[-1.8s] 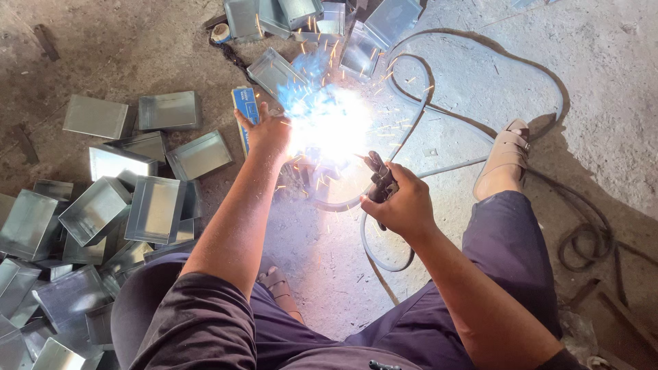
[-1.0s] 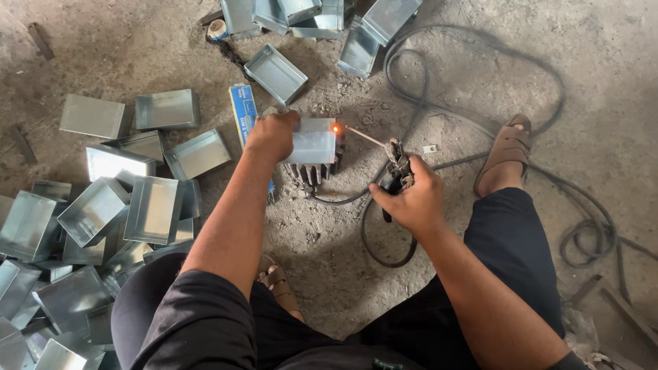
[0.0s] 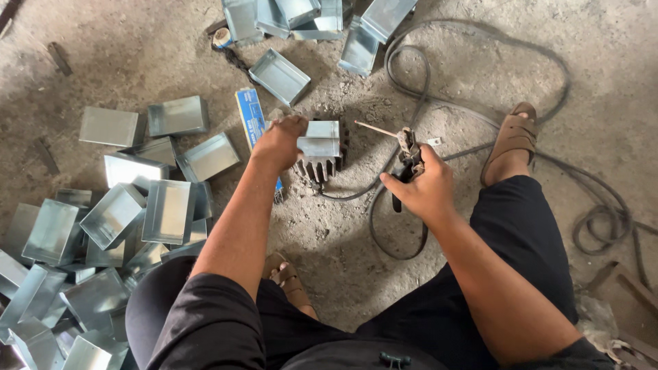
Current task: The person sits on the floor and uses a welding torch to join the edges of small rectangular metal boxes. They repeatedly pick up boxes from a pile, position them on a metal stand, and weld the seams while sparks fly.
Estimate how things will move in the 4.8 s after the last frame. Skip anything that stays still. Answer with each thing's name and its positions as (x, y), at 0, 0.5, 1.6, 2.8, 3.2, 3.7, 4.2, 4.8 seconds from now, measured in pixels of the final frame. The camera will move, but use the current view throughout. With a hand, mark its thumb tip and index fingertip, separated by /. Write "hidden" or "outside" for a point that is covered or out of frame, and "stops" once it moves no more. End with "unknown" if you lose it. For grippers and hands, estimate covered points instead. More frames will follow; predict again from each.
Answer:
welding electrode holder with rod: (407, 161) (387, 170) (383, 166) (406, 156) (401, 155) (391, 168) (387, 172) (385, 167)
left hand: (300, 149)/(308, 117) (296, 140)/(306, 136) (290, 142)/(292, 133) (300, 154)/(291, 160) (288, 144)/(297, 123) (296, 149)/(299, 132) (297, 145)/(298, 133) (298, 145)/(294, 131)
right hand: (385, 176)/(409, 158) (371, 185)/(387, 161) (368, 185)/(384, 154) (381, 169)/(406, 151) (378, 170)/(404, 153) (374, 178)/(392, 160) (374, 183)/(388, 163) (372, 183)/(387, 157)

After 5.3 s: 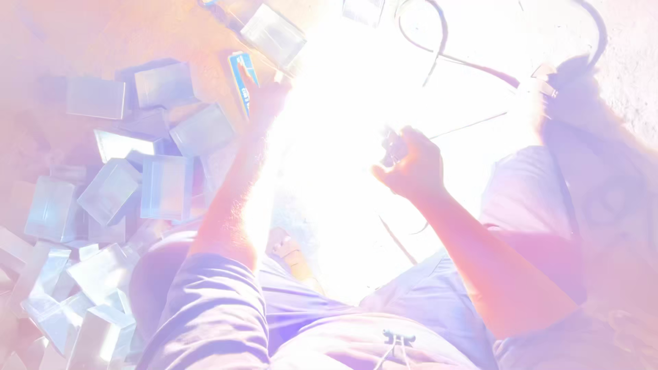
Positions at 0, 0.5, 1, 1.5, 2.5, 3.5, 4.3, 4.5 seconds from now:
welding electrode holder with rod: (392, 148) (404, 132) (408, 132) (392, 139) (388, 136) (476, 115) (476, 135) (467, 132)
small rectangular metal box: (308, 101) (297, 89) (306, 97) (321, 114) (321, 113) (317, 115) outside hidden
left hand: (293, 106)/(294, 97) (300, 120)/(301, 117) (285, 106)/(295, 77) (295, 112)/(308, 95) (293, 109)/(299, 105) (301, 106)/(304, 83) outside (234, 99)/(215, 91)
right hand: (374, 162)/(392, 143) (383, 144)/(405, 125) (385, 141)/(409, 127) (375, 149)/(394, 122) (371, 152)/(391, 123) (479, 96)/(461, 106) (492, 99)/(480, 102) (484, 99)/(473, 102)

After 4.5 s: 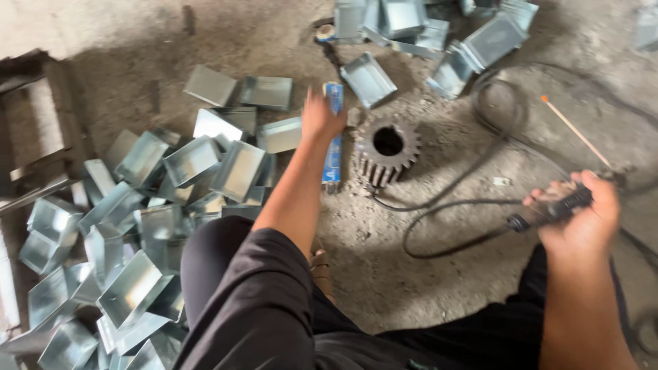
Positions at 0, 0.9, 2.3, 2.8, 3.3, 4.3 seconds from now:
welding electrode holder with rod: (560, 205) (548, 214) (514, 188) (472, 189) (468, 186) (476, 190)
small rectangular metal box: (239, 171) (246, 167) (396, 142) (403, 141) (403, 139) hidden
left hand: (344, 109)/(330, 98) (263, 146)/(265, 152) (383, 144)/(394, 121) (386, 142)/(399, 122) (386, 143)/(397, 123) (384, 127)/(392, 109)
right hand: (590, 179)/(575, 180) (564, 190)/(550, 188) (485, 186)/(512, 185) (451, 197)/(481, 172) (450, 195)/(479, 171) (455, 197)/(482, 172)

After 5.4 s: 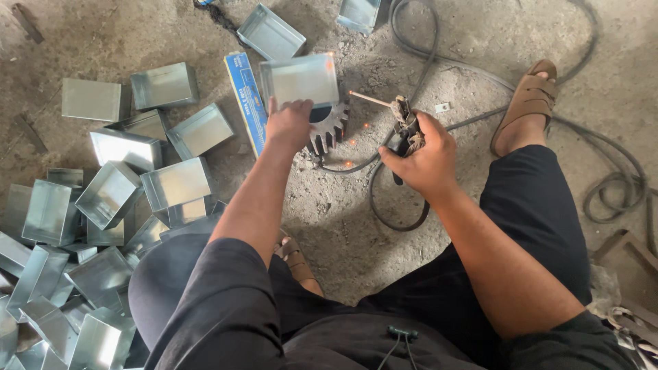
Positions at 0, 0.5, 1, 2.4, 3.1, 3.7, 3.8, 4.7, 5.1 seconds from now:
welding electrode holder with rod: (405, 131) (408, 127) (392, 136) (420, 123) (425, 121) (408, 132) (404, 133) (391, 137) (403, 127)
small rectangular metal box: (299, 83) (310, 100) (323, 117) (323, 112) (300, 104) (324, 113) (324, 112) (322, 105) (325, 103)
left hand: (309, 123)/(309, 104) (290, 105)/(302, 82) (301, 111)/(314, 101) (295, 113)/(312, 98) (290, 115)/(281, 125) (302, 120)/(312, 99) (303, 121)/(311, 100) (303, 111)/(297, 90) (303, 95)/(293, 81)
right hand: (384, 148)/(402, 120) (386, 144)/(408, 118) (375, 152)/(394, 119) (392, 134)/(421, 114) (396, 135)/(426, 120) (383, 147)/(414, 116) (380, 149)/(405, 121) (376, 158)/(394, 120) (382, 144)/(401, 113)

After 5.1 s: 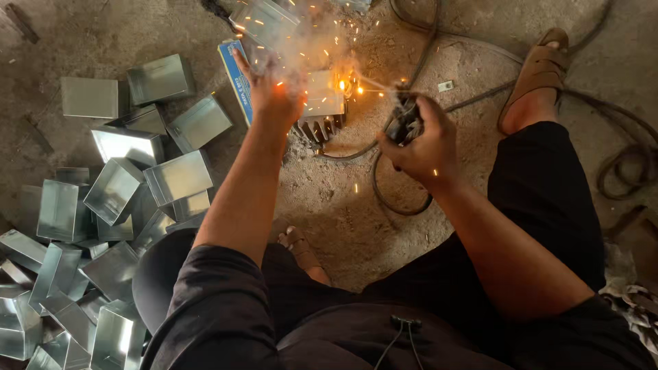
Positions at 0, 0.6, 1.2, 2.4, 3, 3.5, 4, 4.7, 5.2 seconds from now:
welding electrode holder with rod: (402, 117) (416, 106) (391, 127) (386, 117) (417, 106) (433, 101) (451, 110) (439, 138) (434, 137)
small rectangular metal box: (321, 95) (312, 105) (314, 101) (317, 87) (316, 102) (314, 116) outside hidden hidden
small rectangular metal box: (198, 124) (198, 124) (198, 124) (198, 124) (198, 124) (198, 124) (198, 124) (198, 124) (196, 139)
left hand: (298, 87)/(287, 73) (290, 96)/(289, 89) (289, 108)/(294, 92) (288, 107)/(283, 103) (294, 109)/(295, 98) (292, 116)/(297, 106) outside (244, 165)/(224, 155) (244, 161)/(230, 151)
right hand: (382, 136)/(400, 103) (388, 127)/(419, 92) (372, 145)/(394, 109) (368, 139)/(388, 103) (390, 108)/(413, 99) (410, 100)/(432, 88) (432, 102)/(451, 91) (447, 112)/(434, 109) (436, 115)/(430, 116)

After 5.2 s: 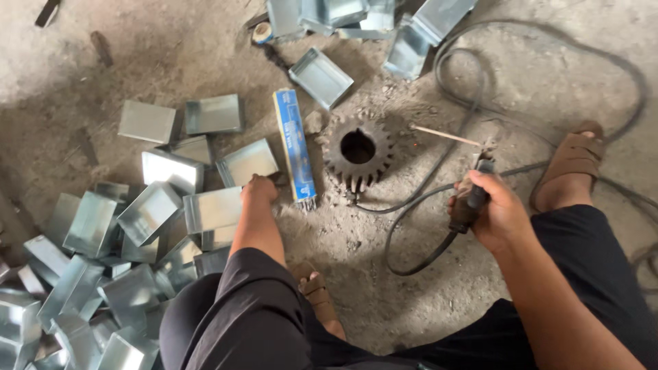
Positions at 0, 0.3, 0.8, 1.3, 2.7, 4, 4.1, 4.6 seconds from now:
welding electrode holder with rod: (472, 193) (473, 182) (481, 182) (469, 178) (424, 168) (417, 168) (427, 185) (432, 161)
small rectangular metal box: (248, 163) (264, 163) (271, 141) (350, 142) (357, 133) (355, 131) (353, 129) (342, 115)
left hand: (277, 190)/(265, 179) (275, 186)/(270, 181) (283, 154)/(267, 162) (361, 167)/(356, 163) (329, 140)/(333, 117) (327, 129)/(328, 123) (327, 125)/(327, 116) (341, 155)/(338, 121)
right hand: (476, 173)/(468, 174) (474, 168)/(471, 165) (479, 169)/(475, 167) (465, 169)/(465, 166) (401, 192)/(435, 151) (404, 190)/(428, 152) (398, 196)/(424, 161) (407, 181)/(441, 145)

